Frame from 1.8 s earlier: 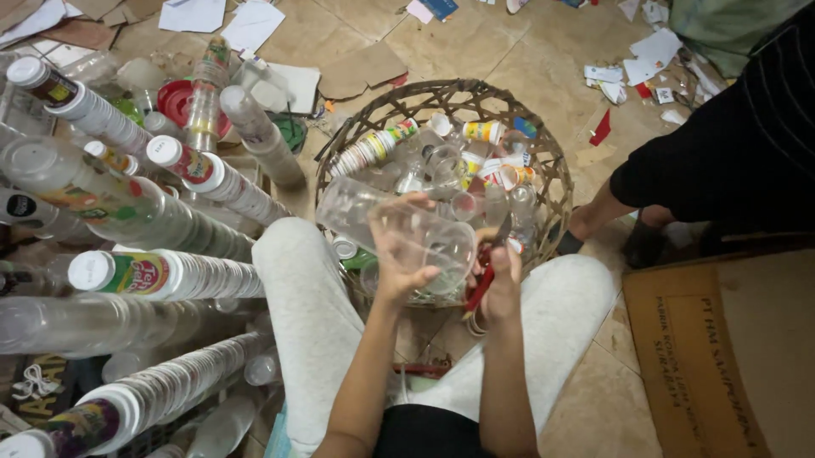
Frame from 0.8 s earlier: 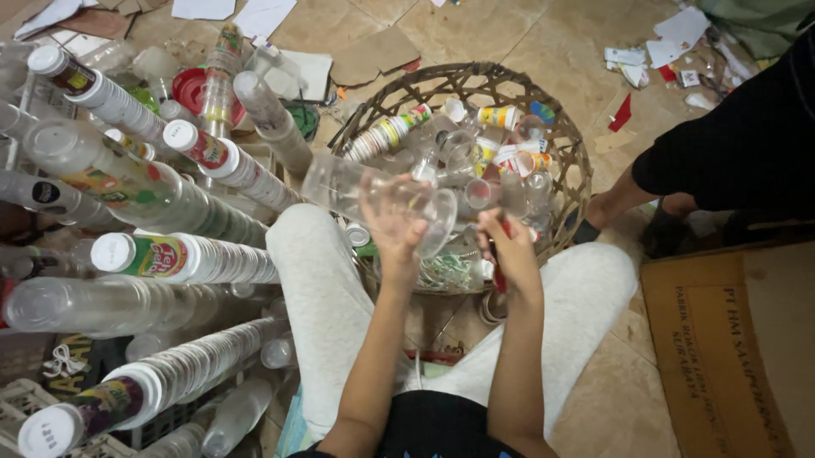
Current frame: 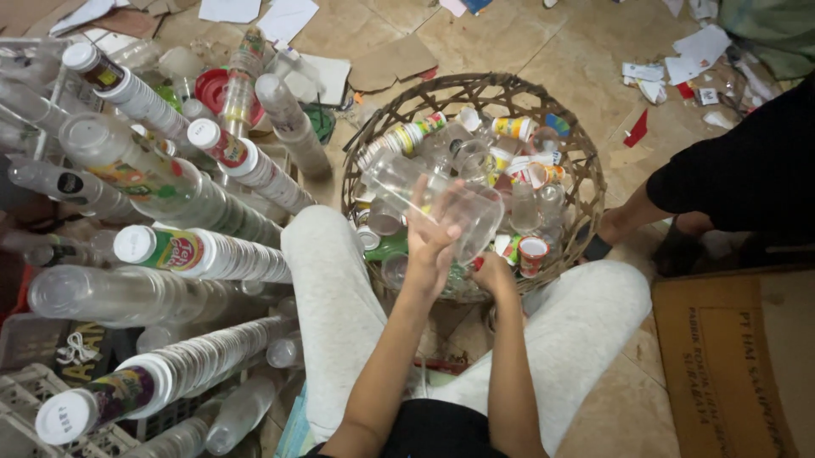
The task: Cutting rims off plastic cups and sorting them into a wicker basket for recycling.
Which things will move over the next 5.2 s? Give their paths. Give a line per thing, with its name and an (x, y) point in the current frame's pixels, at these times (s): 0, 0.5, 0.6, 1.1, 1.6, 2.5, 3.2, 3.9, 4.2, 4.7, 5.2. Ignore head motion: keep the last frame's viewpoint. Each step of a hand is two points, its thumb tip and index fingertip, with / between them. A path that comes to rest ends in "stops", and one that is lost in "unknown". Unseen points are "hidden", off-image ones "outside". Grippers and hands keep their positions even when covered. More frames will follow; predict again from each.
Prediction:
clear plastic cup: (436, 204) (437, 173) (446, 178) (481, 186) (472, 172) (431, 202) (422, 215) (408, 223) (394, 221) (396, 224) (406, 228)
red-handled utility knife: (479, 265) (515, 278) (518, 280) (524, 308) (496, 300) (506, 295) (498, 305) (493, 286) (478, 278) (475, 276) (484, 268)
left hand: (459, 229)/(426, 175) (417, 189)/(449, 131) (432, 200)/(459, 134) (469, 225)/(459, 116) (448, 193)/(453, 131) (377, 189)/(421, 153) (369, 219)/(407, 165) (362, 224)/(388, 177) (350, 224)/(375, 179) (353, 227)/(377, 185) (362, 224)/(387, 188)
right hand: (465, 272)/(474, 270) (526, 247)/(511, 255) (526, 262)/(509, 267) (544, 276)/(512, 298) (499, 272)/(482, 289) (473, 288)/(482, 276) (470, 304)/(471, 289) (467, 283)/(471, 271) (457, 276)/(459, 266) (453, 274)/(455, 261) (460, 265)/(465, 252)

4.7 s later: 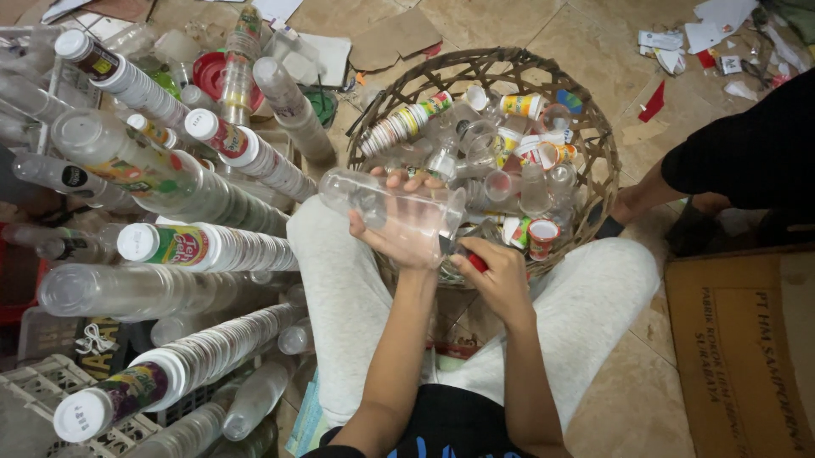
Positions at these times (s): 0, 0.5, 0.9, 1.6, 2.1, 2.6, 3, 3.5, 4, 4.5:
clear plastic cup: (395, 211) (405, 215) (403, 208) (419, 202) (413, 200) (405, 204) (403, 201) (466, 164) (487, 116) (454, 136)
red-handled utility knife: (478, 262) (486, 254) (485, 253) (499, 246) (492, 241) (497, 239) (504, 243) (510, 238) (517, 233) (525, 227)
left hand: (351, 215)/(373, 171) (360, 212)/(384, 174) (352, 204)/(384, 170) (377, 188)/(409, 169) (375, 179)/(403, 170) (371, 186)/(400, 182) (364, 179)/(397, 180) (430, 123)/(469, 137) (437, 103)/(477, 102) (403, 97)/(474, 96)
right hand: (454, 260)/(456, 247) (461, 251)/(467, 238) (463, 251)/(466, 239) (475, 241)/(486, 234) (466, 237)/(478, 224) (473, 231)/(471, 227) (488, 240)/(485, 227) (477, 268)/(485, 264) (454, 277)/(466, 262) (504, 229)/(520, 251)

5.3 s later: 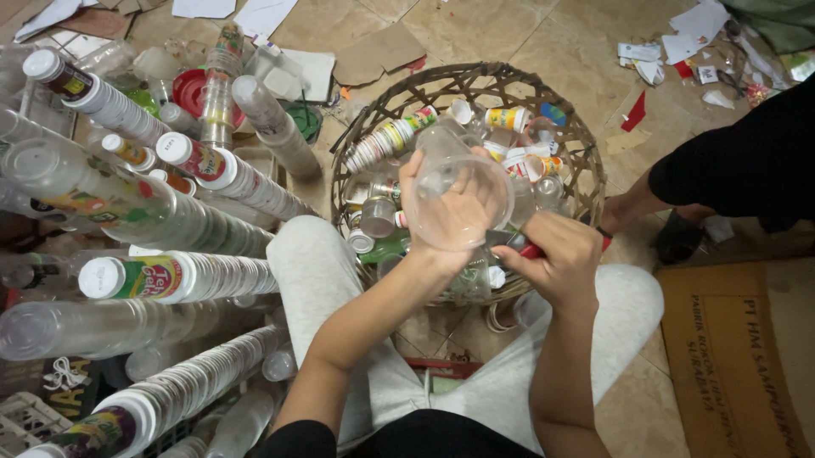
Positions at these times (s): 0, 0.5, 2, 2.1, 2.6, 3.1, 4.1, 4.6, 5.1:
clear plastic cup: (456, 184) (453, 184) (427, 170) (428, 171) (423, 168) (435, 170) (450, 167) (462, 168) (451, 165)
red-handled utility knife: (532, 249) (539, 235) (507, 240) (509, 239) (507, 234) (511, 227) (525, 219) (533, 218) (539, 226)
left hand: (415, 149)/(458, 165) (412, 153)/(460, 151) (383, 144)/(428, 131) (380, 143)/(428, 131) (379, 141)/(421, 130) (397, 138)/(427, 140) (434, 133)/(444, 140) (441, 131)/(458, 144) (426, 128)/(454, 137)
right hand: (490, 246)/(530, 252) (498, 225)/(539, 238) (472, 240)/(508, 243) (476, 239)/(510, 241) (477, 228)/(500, 229) (478, 221)/(504, 225) (493, 210)/(522, 220) (502, 209)/(525, 213) (494, 223)/(517, 205)

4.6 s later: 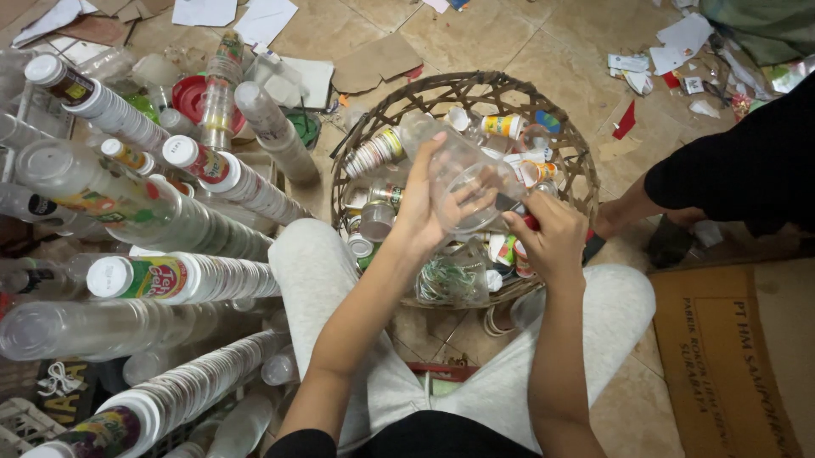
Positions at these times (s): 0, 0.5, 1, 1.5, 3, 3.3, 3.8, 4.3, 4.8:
clear plastic cup: (461, 172) (450, 168) (449, 164) (454, 171) (456, 158) (441, 143) (448, 172) (453, 168) (410, 216)
red-handled utility knife: (530, 220) (536, 229) (543, 230) (541, 230) (545, 241) (554, 251) (542, 247) (556, 255) (540, 250)
left hand: (441, 135)/(456, 149) (427, 132)/(452, 141) (438, 139)/(459, 135) (427, 145)/(458, 141) (413, 146)/(455, 133) (410, 147)/(448, 106) (453, 231)/(439, 122) (508, 240)/(436, 120) (494, 216)/(430, 166)
right hand: (500, 211)/(522, 215) (492, 225)/(515, 208) (513, 201)/(519, 208) (523, 206)/(518, 208) (507, 216)/(508, 223) (496, 263)/(505, 243) (520, 256)/(512, 196) (518, 257)/(541, 215) (559, 256)/(532, 219)

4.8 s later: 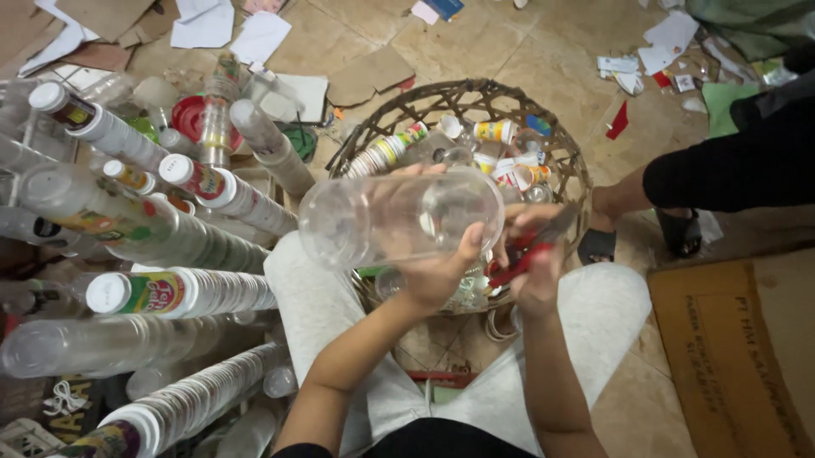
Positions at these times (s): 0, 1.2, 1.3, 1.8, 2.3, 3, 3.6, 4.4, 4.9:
clear plastic cup: (401, 219) (422, 194) (423, 195) (420, 193) (439, 195) (445, 194) (443, 193) (448, 192) (450, 194)
red-handled utility knife: (532, 248) (496, 254) (497, 254) (499, 257) (503, 261) (511, 258) (511, 254) (509, 259) (507, 261)
left hand: (484, 216)/(419, 169) (474, 208)/(397, 168) (474, 207)/(396, 169) (465, 210)/(398, 166) (476, 215)/(430, 175) (487, 223)/(437, 177) (487, 216)/(429, 168) (510, 227)/(440, 167) (500, 234)/(440, 169)
right hand: (551, 253)/(523, 217) (487, 266)/(477, 255) (490, 265)/(480, 257) (490, 270)/(479, 256) (497, 274)/(484, 262) (511, 270)/(486, 262) (509, 261)/(486, 254) (532, 237)/(500, 260) (527, 237)/(496, 262)

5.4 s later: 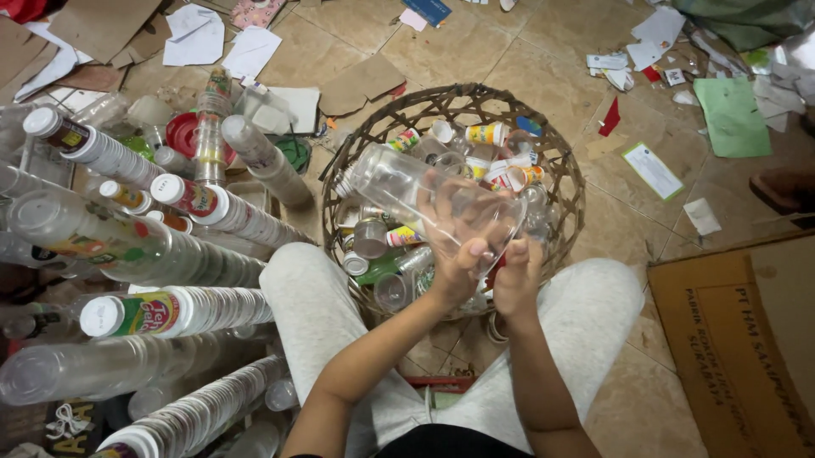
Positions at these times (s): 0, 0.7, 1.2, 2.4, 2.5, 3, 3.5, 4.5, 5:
clear plastic cup: (439, 204) (442, 209) (438, 207) (362, 173) (369, 173) (397, 176) (438, 201) (453, 148) (444, 151)
red-handled utility knife: (500, 262) (501, 267) (503, 264) (461, 303) (460, 302) (480, 278) (514, 247) stops
left hand: (493, 246)/(430, 168) (495, 248)/(430, 168) (484, 242)/(425, 165) (405, 208)/(348, 136) (412, 213)/(353, 135) (452, 225)/(381, 138) (417, 260)/(433, 181) (470, 236)/(439, 138) (467, 233)/(425, 136)
right hand: (527, 235)/(494, 260) (514, 230)/(483, 260) (546, 218)/(501, 250) (478, 227)/(489, 252) (475, 228)/(488, 252) (503, 226)/(489, 242) (492, 218)/(495, 219) (505, 215)/(509, 217) (499, 210)/(496, 211)

